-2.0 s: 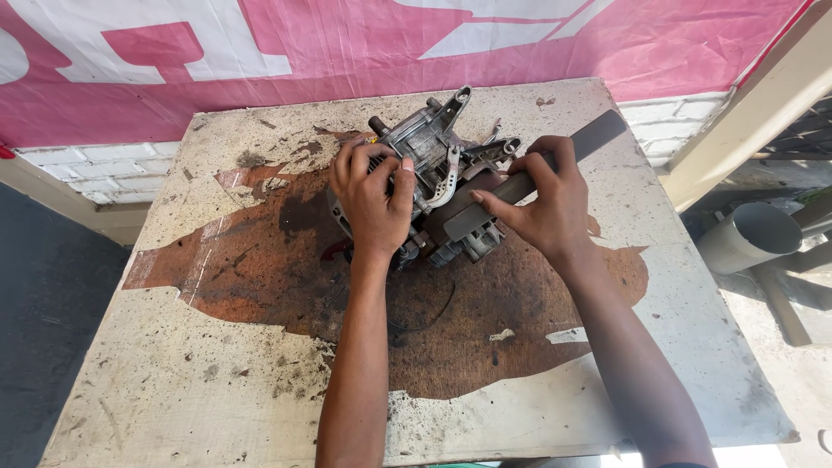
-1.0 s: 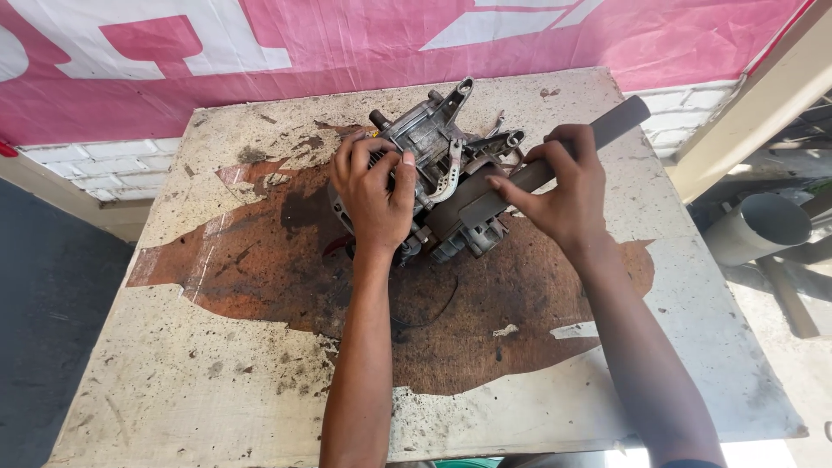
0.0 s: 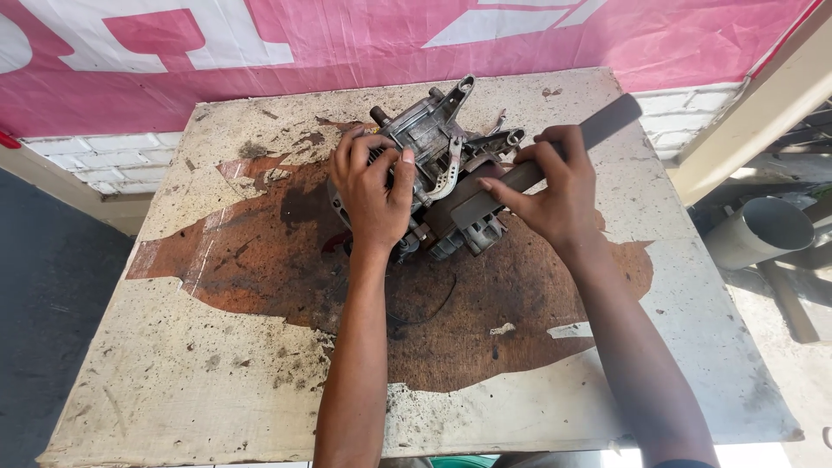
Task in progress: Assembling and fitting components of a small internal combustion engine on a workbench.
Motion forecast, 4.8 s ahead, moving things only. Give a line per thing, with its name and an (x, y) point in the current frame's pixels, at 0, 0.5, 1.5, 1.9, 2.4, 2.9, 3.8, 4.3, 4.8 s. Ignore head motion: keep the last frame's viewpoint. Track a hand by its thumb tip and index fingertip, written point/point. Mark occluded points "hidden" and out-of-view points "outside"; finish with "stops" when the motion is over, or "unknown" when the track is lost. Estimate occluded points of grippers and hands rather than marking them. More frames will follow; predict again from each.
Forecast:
long flat metal file: (546, 160) (544, 160) (596, 141) (499, 186) (541, 160) (564, 152) (532, 170) (542, 172) (574, 166)
right hand: (478, 185)/(514, 163) (474, 186)/(510, 164) (515, 157)/(555, 139) (440, 216)/(469, 188) (487, 169)/(519, 156) (511, 149)/(541, 146) (492, 169)/(513, 163) (512, 157)/(527, 164) (541, 153)/(555, 161)

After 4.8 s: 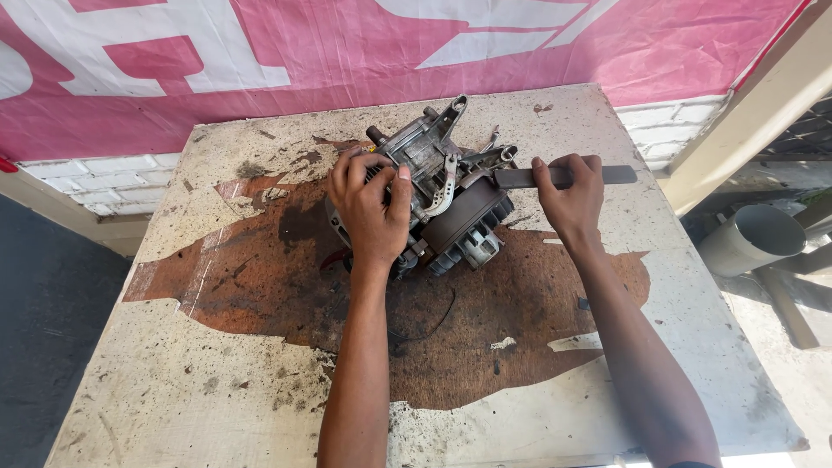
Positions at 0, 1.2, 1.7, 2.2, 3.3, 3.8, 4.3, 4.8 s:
long flat metal file: (566, 177) (541, 178) (532, 184) (554, 175) (527, 185) (553, 174) (557, 170) (549, 174)
right hand: (533, 165)/(547, 172) (501, 180)/(518, 174) (504, 180)/(512, 179) (525, 170)/(534, 170) (501, 180)/(514, 176) (518, 169)/(537, 166) (518, 169)/(539, 164) (509, 178)/(532, 168)

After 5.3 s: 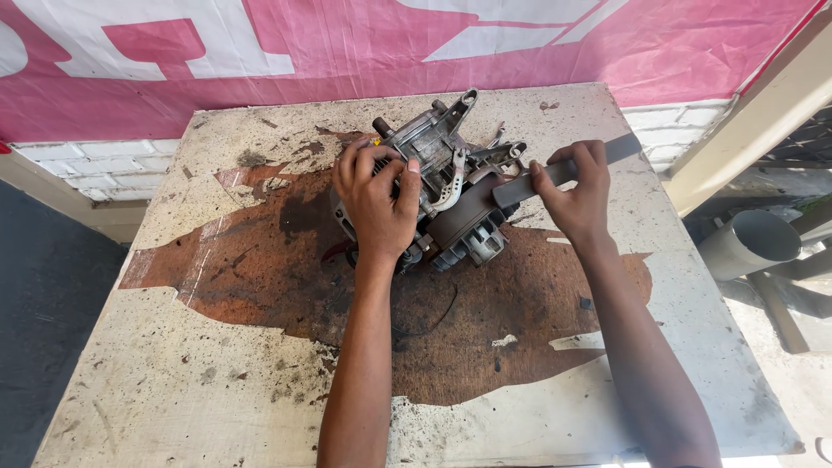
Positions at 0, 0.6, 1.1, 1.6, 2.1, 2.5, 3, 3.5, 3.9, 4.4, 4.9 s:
long flat metal file: (567, 170) (554, 173) (575, 170) (562, 172) (549, 215) (556, 215) (522, 233) stops
left hand: (410, 159)/(413, 178) (410, 159)/(412, 179) (408, 159)/(413, 179) (408, 158)/(412, 179) (407, 159)/(413, 181) (406, 159)/(412, 182) (407, 154)/(409, 179) (400, 148)/(407, 174) stops
right hand: (527, 167)/(547, 162) (510, 172)/(532, 166) (539, 160)/(556, 165) (539, 166)/(546, 158) (542, 168)/(524, 158) (531, 185)/(531, 165) (504, 185)/(510, 186) (494, 195)/(505, 189) (495, 196)/(494, 192) (488, 198)/(501, 179) (475, 220)/(508, 177)

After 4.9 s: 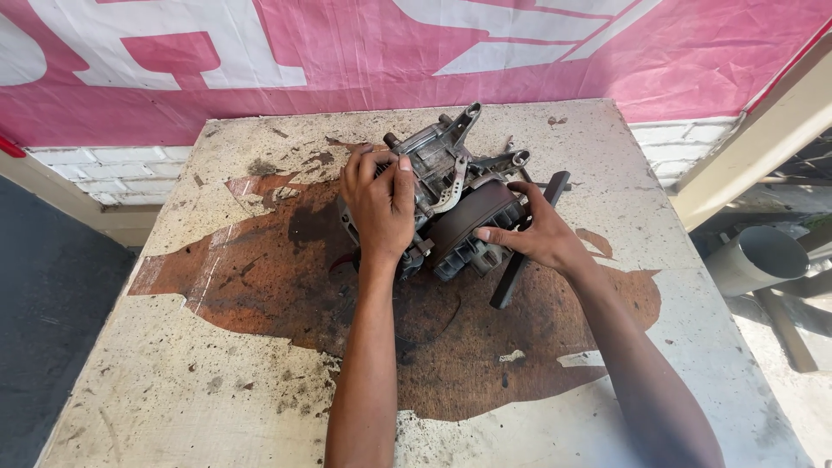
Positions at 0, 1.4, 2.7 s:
long flat metal file: (529, 241) (564, 186) (533, 197)
left hand: (402, 160)/(414, 185) (408, 166)/(419, 189) (416, 170)/(418, 200)
right hand: (481, 230)/(514, 188) (516, 181)/(534, 169) (503, 194)/(505, 193)

